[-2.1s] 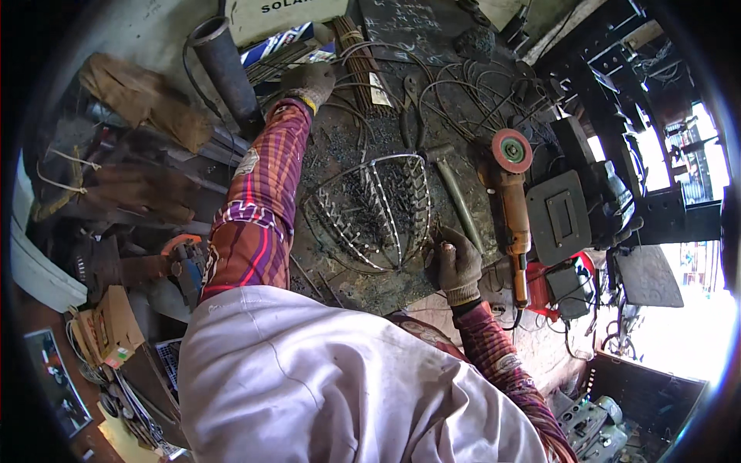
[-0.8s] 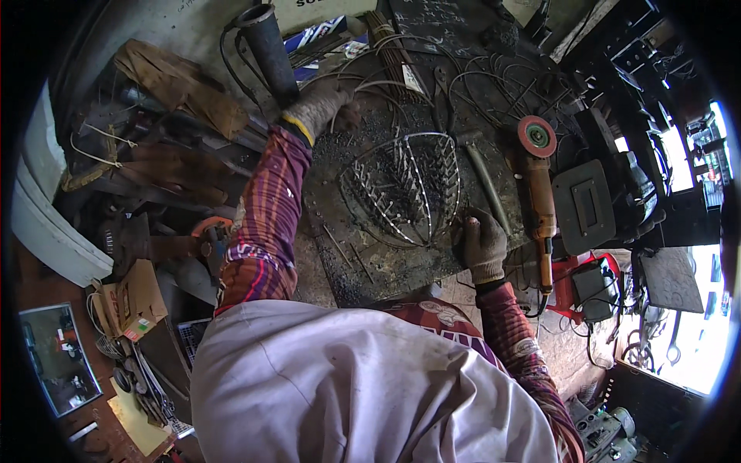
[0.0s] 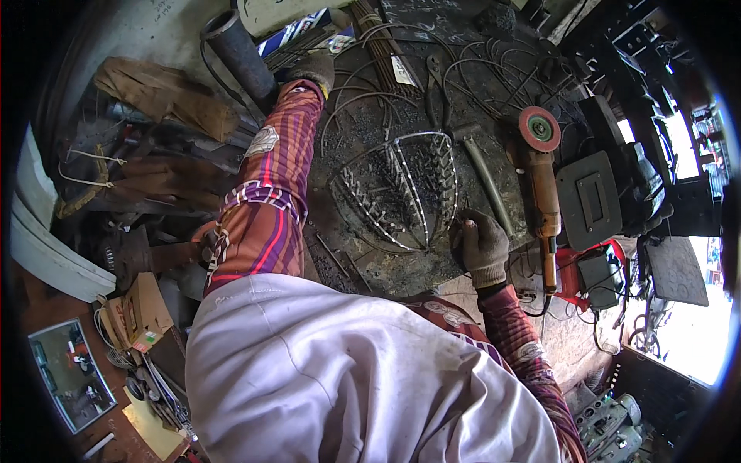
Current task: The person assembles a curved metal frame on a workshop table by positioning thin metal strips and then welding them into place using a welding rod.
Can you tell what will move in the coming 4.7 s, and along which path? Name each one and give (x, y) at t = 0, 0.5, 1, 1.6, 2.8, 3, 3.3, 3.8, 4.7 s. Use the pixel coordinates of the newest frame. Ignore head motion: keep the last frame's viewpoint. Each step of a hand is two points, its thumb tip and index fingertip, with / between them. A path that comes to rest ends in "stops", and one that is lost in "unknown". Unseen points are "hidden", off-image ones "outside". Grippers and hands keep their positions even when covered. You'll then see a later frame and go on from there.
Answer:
curved thin metal rod: (399, 25) (419, 29) (584, 35) (431, 286) (475, 374) (472, 300) (444, 216) (411, 209) (437, 192)
left hand: (322, 60)/(321, 55) (328, 37)/(323, 35) (315, 22)/(300, 23) (331, 224)/(337, 203) (415, 437)/(415, 417) (393, 359)/(393, 333) (335, 183)/(327, 168) (310, 205)/(302, 189) (324, 190)/(313, 176)
right hand: (467, 220)/(466, 214) (464, 220)/(463, 213) (466, 217)/(464, 210) (488, 206)/(473, 199) (559, 367)/(542, 366) (531, 272)/(516, 270) (454, 140)/(451, 131) (454, 152)/(453, 137) (459, 144)/(456, 128)

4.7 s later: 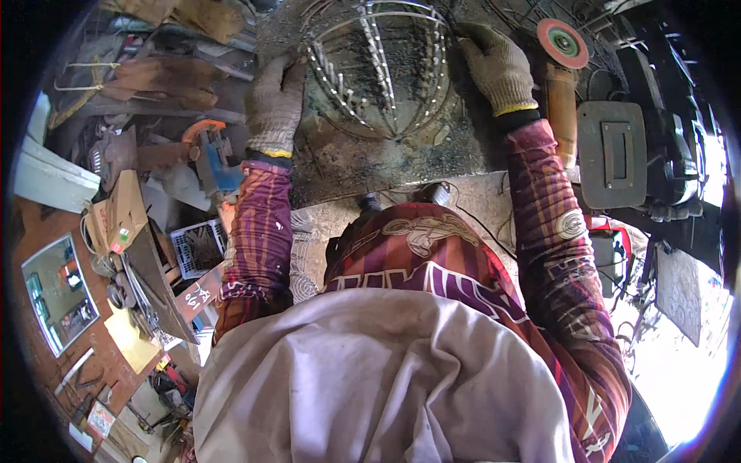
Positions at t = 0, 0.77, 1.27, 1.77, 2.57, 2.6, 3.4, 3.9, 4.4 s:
curved thin metal rod: (380, 14) (373, 15) (372, 18) (375, 19) (381, 16) (382, 17) (387, 23) stops
left hand: (299, 68)/(290, 54) (304, 77)/(299, 67) (303, 73)/(297, 64) (303, 74)/(297, 60) (338, 34)/(332, 18) (338, 34)/(332, 18) (338, 44)/(336, 27) (333, 47)/(333, 27) (334, 50)/(334, 28)
right hand: (463, 39)/(464, 24) (449, 35)/(456, 29) (450, 40)/(458, 31) (452, 41)/(458, 36) (452, 42)/(458, 36) (452, 43)/(459, 37) (470, 125)/(478, 102) (460, 138)/(462, 118) (457, 141)/(457, 122)

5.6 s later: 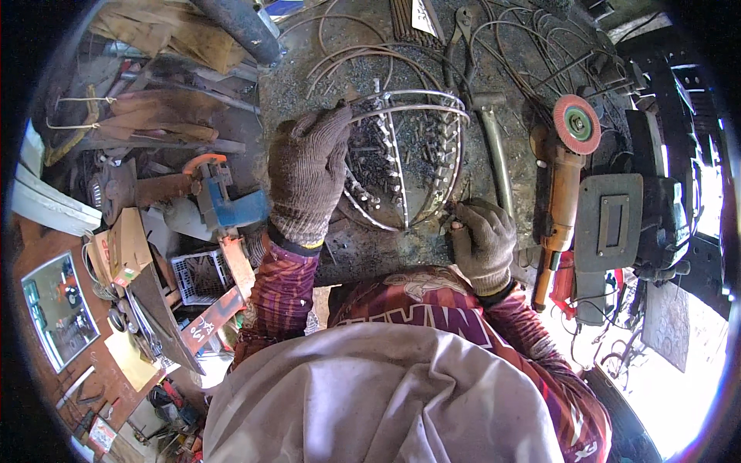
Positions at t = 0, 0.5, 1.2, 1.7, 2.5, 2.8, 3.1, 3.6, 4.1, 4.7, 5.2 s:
curved thin metal rod: (405, 106) (406, 111) (404, 119) (403, 117) (405, 107) (407, 103) (407, 102) (389, 90) (363, 73) (398, 94) (406, 104)
welding electrode holder with rod: (665, 272) (665, 272) (665, 272) (665, 272) (665, 272) (665, 272) (665, 272) (657, 261) (652, 252) (662, 262) (654, 333)
left hand: (344, 132)/(347, 109) (341, 135)/(346, 111) (337, 141)/(340, 116) (340, 139)/(342, 116) (342, 134)/(348, 109) (340, 131)/(347, 106) (339, 133)/(346, 107) (312, 132)/(319, 109) (295, 114)/(294, 97) (336, 120)/(333, 100) (351, 126)/(356, 104)
right hand: (460, 223)/(461, 208) (470, 219)/(477, 199) (474, 128)/(473, 115) (473, 130)/(471, 116) (521, 206)/(533, 187) (526, 229)/(538, 212) (522, 241)/(534, 225) (543, 265)/(561, 252) (614, 254)/(620, 254) (635, 247)/(646, 242) (641, 335)/(639, 323)

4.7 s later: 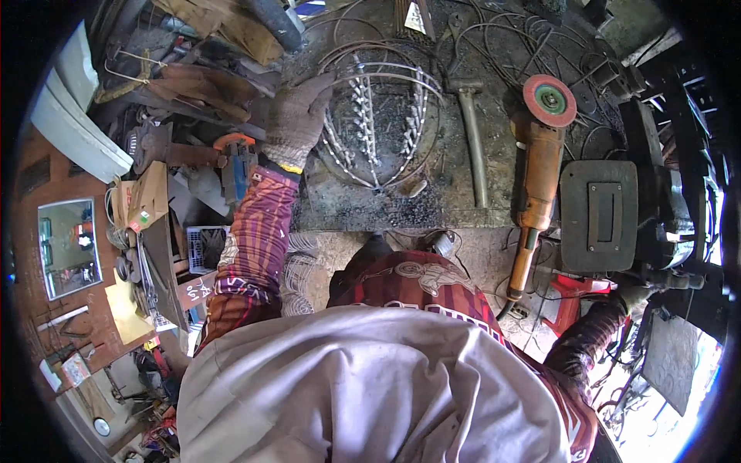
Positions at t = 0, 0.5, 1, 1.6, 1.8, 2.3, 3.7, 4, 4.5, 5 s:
welding electrode holder with rod: (669, 281) (656, 351) (651, 27) (470, 42) (463, 48) (450, 47) (503, 20) (563, 33) (655, 105) (466, 18)
left hand: (329, 91)/(329, 76) (341, 96)/(345, 79) stops
right hand: (640, 266)/(652, 262) (640, 356)/(639, 343) (641, 74)/(643, 68) (513, 95)/(516, 46) (504, 96)/(504, 44) (498, 97)/(490, 43) (511, 81)/(517, 48) (593, 106)/(584, 104) (668, 138)/(647, 123) (494, 63)/(507, 32)

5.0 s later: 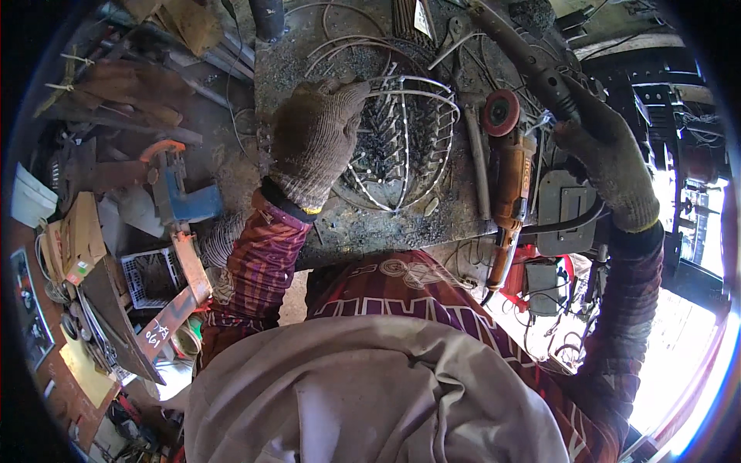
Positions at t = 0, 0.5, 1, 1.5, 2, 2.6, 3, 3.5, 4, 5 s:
welding electrode holder with rod: (533, 64) (494, 61) (492, 66) (492, 64) (492, 65) (492, 67) (491, 69) (517, 65) (493, 71) (500, 65)
right hand: (561, 126)/(557, 85) (530, 122)/(529, 78) (524, 129)/(525, 82) (525, 129)/(526, 79) (522, 130)/(526, 79) (522, 132)/(525, 76) (519, 134)/(525, 76) (539, 132)/(542, 84) (521, 138)/(524, 87) (526, 138)/(534, 83)

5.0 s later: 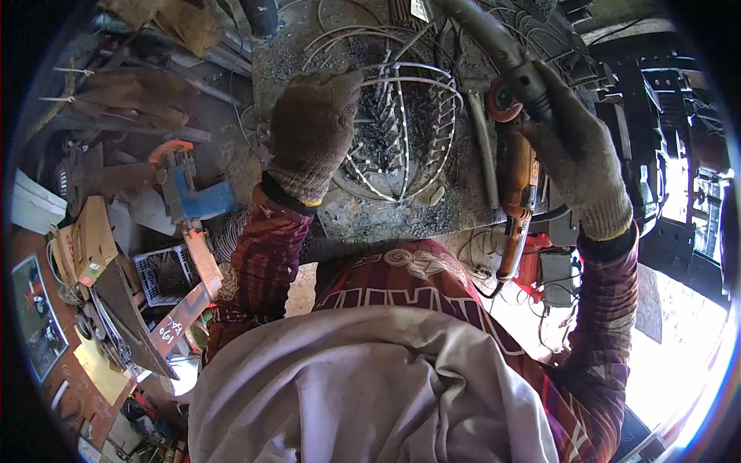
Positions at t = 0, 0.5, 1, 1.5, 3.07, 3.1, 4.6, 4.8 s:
curved thin metal rod: (405, 79) (400, 85) (411, 77) (412, 71) (425, 69) stops
welding electrode holder with rod: (500, 49) (615, 114) (676, 232) (623, 307) (465, 231) (468, 233) (481, 232) (483, 237)
left hand: (350, 97)/(357, 82) (365, 97)/(369, 86) (381, 95)/(381, 91) (361, 86)/(363, 83) (374, 80)/(373, 74) (374, 80)/(373, 74) (379, 79)/(381, 66) (377, 75)/(376, 68)
right hand: (531, 125)/(538, 67) (607, 167)/(604, 151) (650, 242)/(655, 233) (593, 335)/(591, 327) (430, 279)/(473, 258) (431, 278)/(475, 258) (445, 277)/(478, 257) (445, 276)/(484, 257)

